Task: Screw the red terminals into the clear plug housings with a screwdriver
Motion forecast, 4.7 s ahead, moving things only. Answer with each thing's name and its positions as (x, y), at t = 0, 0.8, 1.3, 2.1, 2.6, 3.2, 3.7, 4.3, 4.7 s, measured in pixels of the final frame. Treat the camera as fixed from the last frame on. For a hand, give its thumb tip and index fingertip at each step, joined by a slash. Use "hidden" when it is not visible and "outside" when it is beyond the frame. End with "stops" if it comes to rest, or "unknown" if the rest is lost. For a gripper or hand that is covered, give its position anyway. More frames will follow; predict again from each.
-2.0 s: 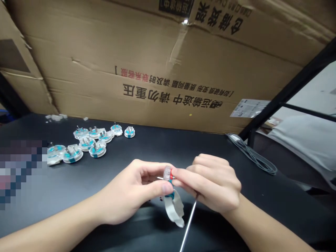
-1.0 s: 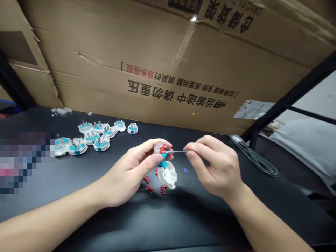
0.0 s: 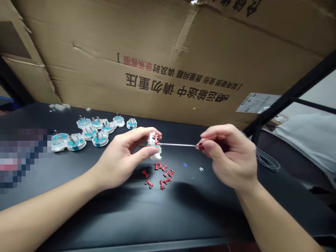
screwdriver with red and purple handle: (192, 146) (192, 147) (192, 148) (188, 152) (181, 133) (147, 169) (149, 172) (160, 166) (199, 148)
clear and teal plug with white cover: (154, 143) (151, 145) (152, 147) (152, 148) (137, 146) (148, 134) stops
clear and teal plug with white cover: (132, 124) (132, 124) (132, 124) (132, 124) (132, 124) (132, 124) (134, 134) (151, 142) (167, 150)
small red terminal with screws: (145, 174) (145, 174) (145, 174) (145, 174) (145, 174) hidden hidden hidden (171, 148)
left hand: (160, 146)/(161, 137) (160, 147)/(160, 136) (161, 149)/(161, 137) (162, 153)/(163, 141) (146, 146)/(144, 136) (127, 128)/(134, 117) (137, 139)/(136, 128) (151, 143)/(153, 136) (165, 154)/(169, 138)
right hand: (198, 145)/(203, 139) (197, 146)/(209, 136) (195, 149)/(209, 138) (191, 154)/(190, 154) (181, 139)/(180, 143) (140, 176)/(148, 173) (151, 168)/(148, 172) (163, 156)/(156, 158) (174, 144)/(167, 144)

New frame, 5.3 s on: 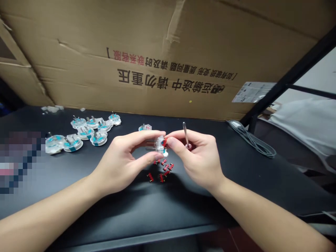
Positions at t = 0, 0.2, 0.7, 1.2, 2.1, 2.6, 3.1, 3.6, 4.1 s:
screwdriver with red and purple handle: (187, 141) (189, 143) (185, 142) (178, 130) (185, 128) (186, 126) (187, 129) (182, 133) (185, 164)
clear and teal plug with white cover: (161, 145) (161, 146) (162, 147) (158, 147) (146, 133) (147, 134) (146, 136) (148, 138) (157, 157)
small red terminal with screws: (165, 142) (165, 142) (166, 143) (156, 139) (148, 128) (147, 127) (149, 129) (151, 132) (158, 144)
left hand: (166, 156)/(166, 136) (166, 156)/(166, 135) (167, 157)/(168, 137) (156, 146)/(164, 132) (151, 139)/(154, 127) (150, 135)/(153, 124) (150, 136)/(156, 124) (152, 139)/(158, 128) (159, 143)/(170, 142)
right hand: (167, 138)/(164, 141) (168, 138)/(166, 143) (169, 135)/(169, 146) (182, 130)/(188, 147) (186, 131)/(192, 130) (189, 130)/(198, 119) (188, 132)/(198, 120) (184, 136)/(182, 136) (177, 145)/(170, 146)

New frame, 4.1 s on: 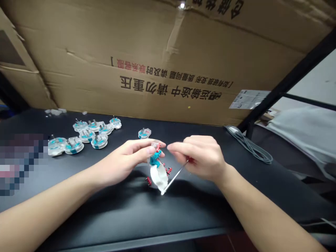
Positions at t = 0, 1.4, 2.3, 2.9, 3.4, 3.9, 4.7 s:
screwdriver with red and purple handle: (183, 167) (182, 178) (174, 142) (182, 138) (185, 140) (184, 143) (174, 147)
clear and teal plug with white cover: (156, 160) (163, 165) (152, 149) (145, 137) (145, 137) (147, 138) (148, 144)
small red terminal with screws: (158, 148) (165, 154) (151, 137) (148, 132) (149, 135) (149, 137) (151, 141)
left hand: (158, 147)/(169, 146) (167, 161)/(177, 155) (150, 140)/(158, 138) (148, 140)/(150, 129) (148, 141)/(151, 130) (148, 144)/(153, 131) (151, 146)/(154, 143)
right hand: (175, 149)/(169, 150) (169, 158)/(168, 160) (177, 141)/(178, 151) (184, 141)/(191, 133) (187, 143)/(200, 130) (183, 144)/(188, 137) (177, 148)/(175, 153)

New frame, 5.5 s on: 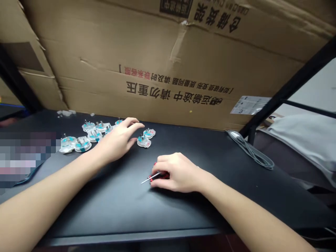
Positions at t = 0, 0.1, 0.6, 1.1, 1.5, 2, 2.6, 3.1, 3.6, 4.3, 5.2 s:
screwdriver with red and purple handle: (158, 174) (156, 175) (147, 182) (150, 175) (161, 167) (180, 150) (181, 149) (180, 150) (177, 152) (175, 147) (178, 152)
clear and teal plug with white cover: (106, 142) (106, 142) (106, 142) (123, 151) (143, 142) (154, 146) (162, 154) stops
left hand: (135, 136)/(141, 127) (127, 130)/(129, 124) (116, 138)/(114, 133) (126, 155)/(130, 148) (146, 149)/(148, 143) (157, 154)/(157, 140) (166, 165)/(168, 145) (165, 164)/(170, 145) (166, 163)/(168, 147) (166, 160)/(168, 142) (166, 163)/(169, 147)
right hand: (151, 185)/(155, 178) (146, 189)/(153, 178) (151, 180)/(149, 183) (152, 172)/(148, 176) (160, 160)/(156, 164) (165, 149)/(163, 152) (165, 147)/(163, 151) (165, 147)/(163, 149) (166, 146)/(164, 154) (163, 146)/(164, 148) (165, 146)/(166, 152)

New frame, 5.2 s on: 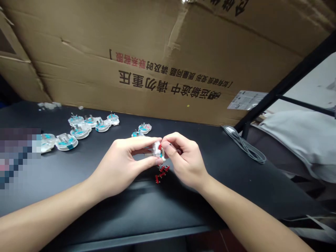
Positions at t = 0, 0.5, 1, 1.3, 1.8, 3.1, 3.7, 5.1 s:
screwdriver with red and purple handle: (176, 149) (170, 138) (180, 138) (181, 137) (186, 135) (189, 153) (177, 177) (187, 154)
clear and teal plug with white cover: (159, 150) (155, 148) (151, 143) (150, 142) (148, 142) (154, 159) (160, 173) (162, 167)
small red terminal with screws: (160, 147) (152, 141) (151, 136) (150, 135) (149, 135) (155, 145) (162, 156) (165, 151)
left hand: (163, 161)/(167, 144) (159, 151)/(160, 139) (157, 147)/(156, 138) (154, 145)/(155, 135) (152, 144)/(156, 136) (158, 153)/(165, 144) (165, 167)/(173, 158) (166, 167)/(175, 157)
right hand: (163, 143)/(164, 150) (173, 138)/(174, 152) (175, 141)/(175, 140) (186, 136)/(187, 132) (188, 134)/(193, 129) (173, 147)/(172, 145) (169, 161)/(162, 158) (168, 153)/(166, 152)

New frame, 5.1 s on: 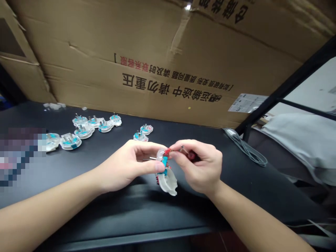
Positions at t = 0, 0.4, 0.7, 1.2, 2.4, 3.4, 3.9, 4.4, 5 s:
screwdriver with red and purple handle: (189, 155) (183, 158) (183, 158) (177, 158) (177, 143) (188, 148) (185, 146) (186, 146) (175, 148)
clear and teal plug with white cover: (164, 167) (163, 169) (163, 169) (163, 169) (154, 151) (154, 151) (151, 145) (151, 147) (154, 148)
small red terminal with screws: (167, 152) (164, 152) (163, 152) (164, 152) (155, 139) (157, 151) (153, 144) (152, 139) (154, 141)
left hand: (168, 167)/(177, 158) (167, 164)/(176, 160) (167, 164)/(178, 158) (169, 163)/(179, 158) (158, 142)/(164, 131) (158, 163)/(160, 152) (158, 154)/(158, 147) (157, 149)/(157, 145) (156, 152)/(159, 144)
right hand: (170, 153)/(168, 153) (167, 156)/(164, 156) (165, 156)/(163, 156) (166, 154)/(164, 155) (180, 142)/(180, 149) (187, 148)/(193, 141) (187, 145)/(190, 140) (180, 150)/(181, 148) (176, 151)/(174, 153)

